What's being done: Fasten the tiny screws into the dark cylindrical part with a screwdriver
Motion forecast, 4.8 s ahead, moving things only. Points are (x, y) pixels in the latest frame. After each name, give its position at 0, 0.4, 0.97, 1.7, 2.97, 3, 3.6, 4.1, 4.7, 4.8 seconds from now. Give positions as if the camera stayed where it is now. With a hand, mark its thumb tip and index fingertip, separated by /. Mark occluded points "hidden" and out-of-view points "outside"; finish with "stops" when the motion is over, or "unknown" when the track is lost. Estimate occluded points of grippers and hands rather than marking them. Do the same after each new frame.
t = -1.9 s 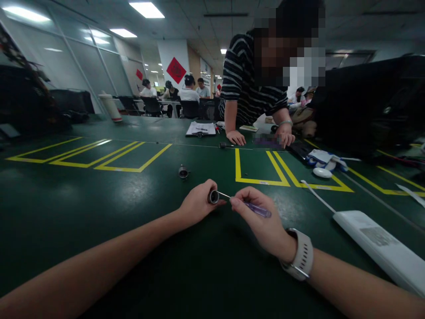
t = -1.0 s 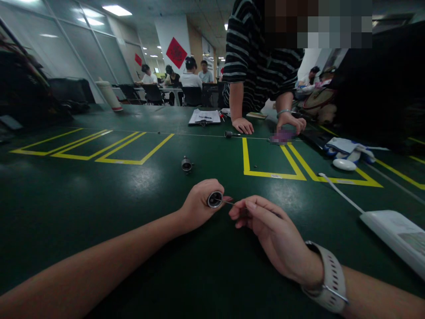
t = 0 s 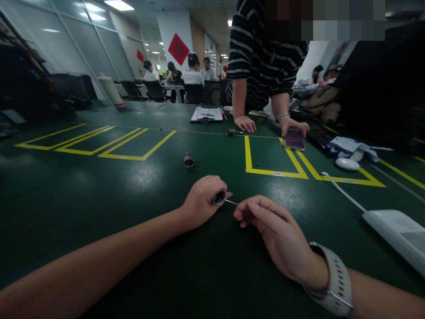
purple-handled screwdriver: (252, 210) (254, 207) (256, 208) (263, 214) (259, 209) (259, 208) (254, 190) (252, 191) (258, 188) (259, 191)
left hand: (230, 194)/(221, 200) (232, 196)/(222, 202) (230, 199)/(225, 205) (222, 199)/(224, 203) (227, 201)/(226, 205) (226, 201)/(226, 205) (227, 193)/(223, 198) (222, 198)/(225, 200) (221, 195)/(225, 198) (223, 193)/(224, 196)
right hand: (248, 203)/(242, 212) (254, 199)/(247, 209) (252, 198)/(246, 211) (253, 203)/(250, 223) (251, 200)/(244, 214) (252, 199)/(245, 212) (250, 183)/(247, 196) (247, 183)/(244, 194) (252, 177)/(255, 193) (256, 174)/(258, 193)

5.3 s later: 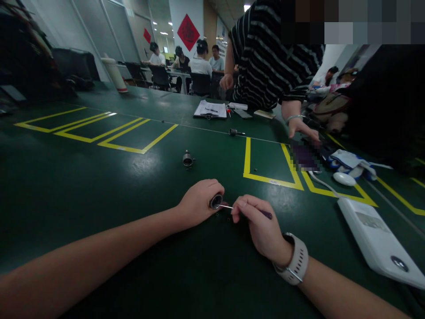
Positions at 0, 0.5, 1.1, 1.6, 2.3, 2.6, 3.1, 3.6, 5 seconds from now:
dark cylindrical metal part: (216, 201) (217, 203) (217, 203) (218, 207) (213, 196) (218, 205) (199, 180) (201, 204) (225, 235)
purple-handled screwdriver: (248, 211) (252, 219) (248, 207) (252, 209) (256, 207) (256, 205) (211, 218) (261, 258) (263, 303)
left hand: (224, 204)/(220, 201) (222, 202)/(219, 205) (222, 203)/(220, 206) (218, 203)/(220, 207) (223, 199)/(219, 199) (225, 210)/(226, 208) (217, 182)/(203, 177) (214, 211)/(212, 192) (229, 251)/(235, 224)
right hand: (238, 201)/(232, 215) (240, 210)/(236, 226) (245, 196)/(240, 210) (246, 197)/(244, 212) (246, 194)/(248, 210) (252, 192)/(254, 207) (202, 227)/(196, 220) (250, 256)/(238, 251) (247, 294)/(235, 280)

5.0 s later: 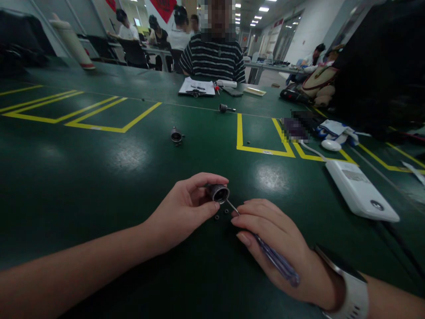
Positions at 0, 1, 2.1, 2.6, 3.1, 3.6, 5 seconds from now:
dark cylindrical metal part: (219, 192) (217, 201) (214, 181) (220, 194) (219, 202) (219, 202) (210, 173)
purple-handled screwdriver: (261, 242) (259, 260) (270, 237) (266, 246) (264, 257) (263, 264) (263, 224)
left hand: (224, 205)/(228, 183) (219, 203)/(229, 192) (220, 191)/(217, 169) (225, 204)/(227, 184) (225, 205)/(233, 191) (224, 204)/(231, 187) (218, 184)/(210, 163)
right hand: (245, 239)/(232, 228) (239, 248)/(228, 240) (250, 229)/(248, 244) (247, 238)/(235, 233) (242, 244)/(232, 241) (239, 248)/(232, 244) (242, 215)/(236, 234)

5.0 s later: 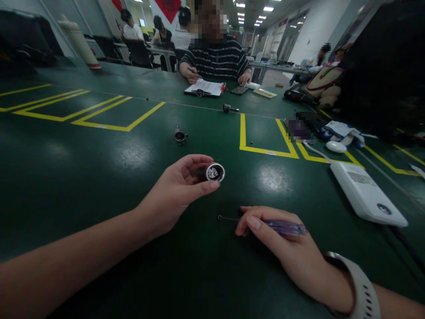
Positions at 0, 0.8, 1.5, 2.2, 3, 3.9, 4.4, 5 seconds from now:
dark cylindrical metal part: (214, 173) (218, 188) (222, 201) (218, 189) (212, 158) (213, 166) stops
purple-handled screwdriver: (267, 225) (275, 257) (267, 260) (278, 238) (264, 160) (253, 173) (249, 175) (254, 172)
left hand: (222, 184)/(214, 163) (226, 194)/(225, 178) (226, 201)/(232, 193) (224, 203)/(229, 180) (230, 164)/(215, 156) (225, 165)/(217, 169) stops
right hand: (246, 215)/(239, 234) (255, 243)/(241, 242) (246, 243)/(235, 242) (256, 232)/(241, 222) (253, 155)/(249, 158) (240, 170)/(229, 173) (238, 171)/(227, 172) (245, 165)/(234, 170)

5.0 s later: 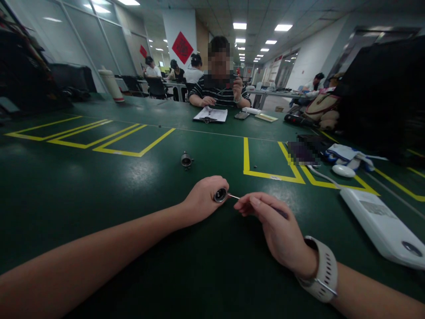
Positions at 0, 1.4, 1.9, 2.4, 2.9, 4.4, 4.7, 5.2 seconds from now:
purple-handled screwdriver: (259, 206) (255, 201) (258, 204) (254, 214) (256, 209) (255, 202) stops
right hand: (250, 198)/(239, 202) (258, 194)/(250, 202) (253, 197)/(243, 203) (241, 215)/(232, 213) (247, 210)/(237, 211) (247, 201)/(239, 198) (248, 200)/(240, 200) (247, 200)/(238, 197)

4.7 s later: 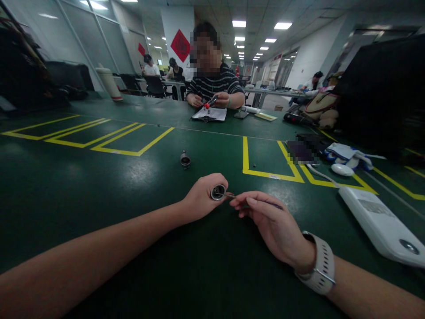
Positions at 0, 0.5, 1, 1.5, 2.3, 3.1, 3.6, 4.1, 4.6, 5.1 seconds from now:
left hand: (230, 194)/(222, 196) (227, 194)/(222, 196) (227, 193)/(223, 195) (229, 195)/(223, 196) (229, 195)/(224, 196) (229, 194)/(223, 195) (229, 196)/(223, 198) (231, 197)/(224, 198) (221, 189)/(226, 196) (221, 188)/(227, 194)
right hand: (247, 199)/(239, 200) (246, 200)/(237, 197) (247, 198)/(238, 197) (247, 201)/(239, 201) (243, 206)/(234, 203) (246, 200)/(238, 201) (247, 200)/(237, 198) (247, 200)/(239, 200) (246, 199)/(239, 199) (263, 189)/(257, 196)

